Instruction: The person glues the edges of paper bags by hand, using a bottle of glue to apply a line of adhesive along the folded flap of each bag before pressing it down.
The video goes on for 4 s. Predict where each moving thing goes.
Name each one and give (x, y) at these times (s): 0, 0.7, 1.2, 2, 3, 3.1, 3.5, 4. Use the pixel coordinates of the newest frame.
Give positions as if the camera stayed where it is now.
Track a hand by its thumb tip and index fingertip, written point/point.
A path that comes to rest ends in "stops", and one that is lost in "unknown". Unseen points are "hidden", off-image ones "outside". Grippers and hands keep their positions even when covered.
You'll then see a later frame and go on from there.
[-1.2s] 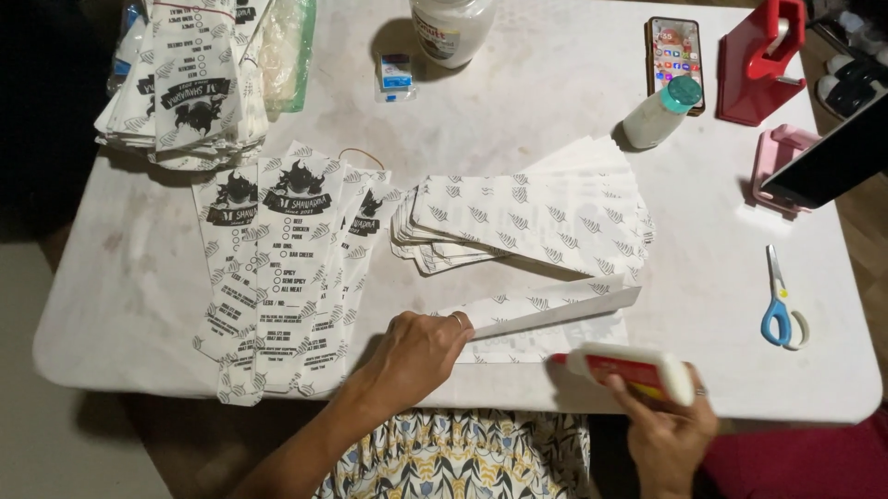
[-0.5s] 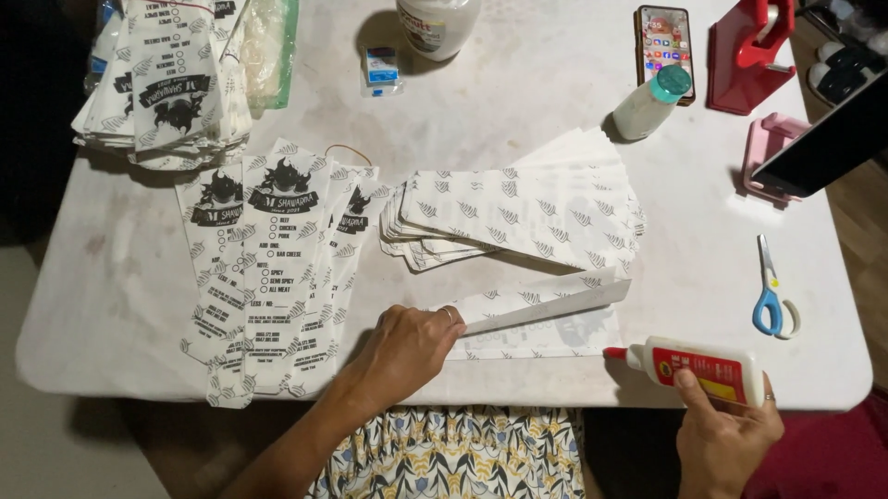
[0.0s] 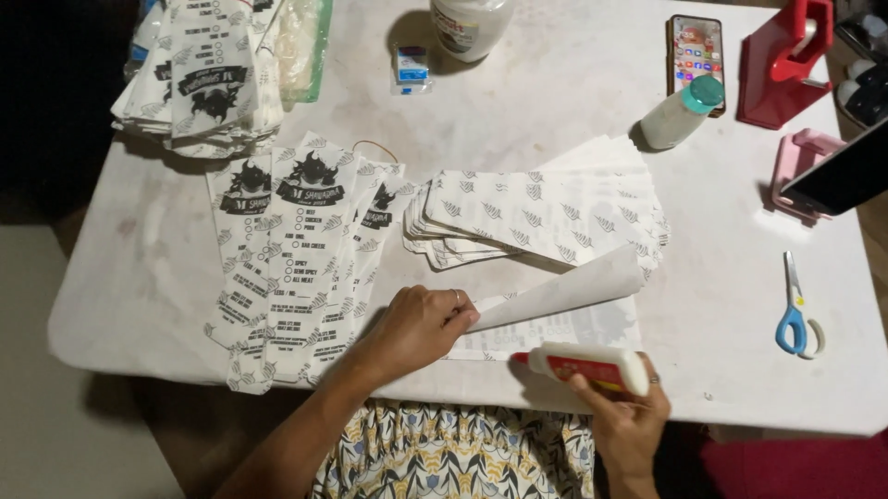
white glue bottle with red label and nozzle: (590, 367) (509, 352) (715, 357) stops
white paper bag with leaf print: (547, 312) (543, 308) (536, 327) (526, 329) stops
left hand: (471, 319)/(470, 321) (470, 314)/(467, 322) (458, 360)/(471, 341) (446, 363)/(458, 354) (478, 371)/(482, 371) (490, 357)/(494, 343) (471, 350)/(497, 300) (385, 369)/(396, 317)
right hand: (580, 381)/(596, 364) (506, 366)/(520, 339) (737, 353)/(778, 340) (601, 366)/(598, 356) (513, 364)/(521, 350) (510, 362)/(514, 348) (532, 357)/(568, 281) (558, 337)/(612, 277)

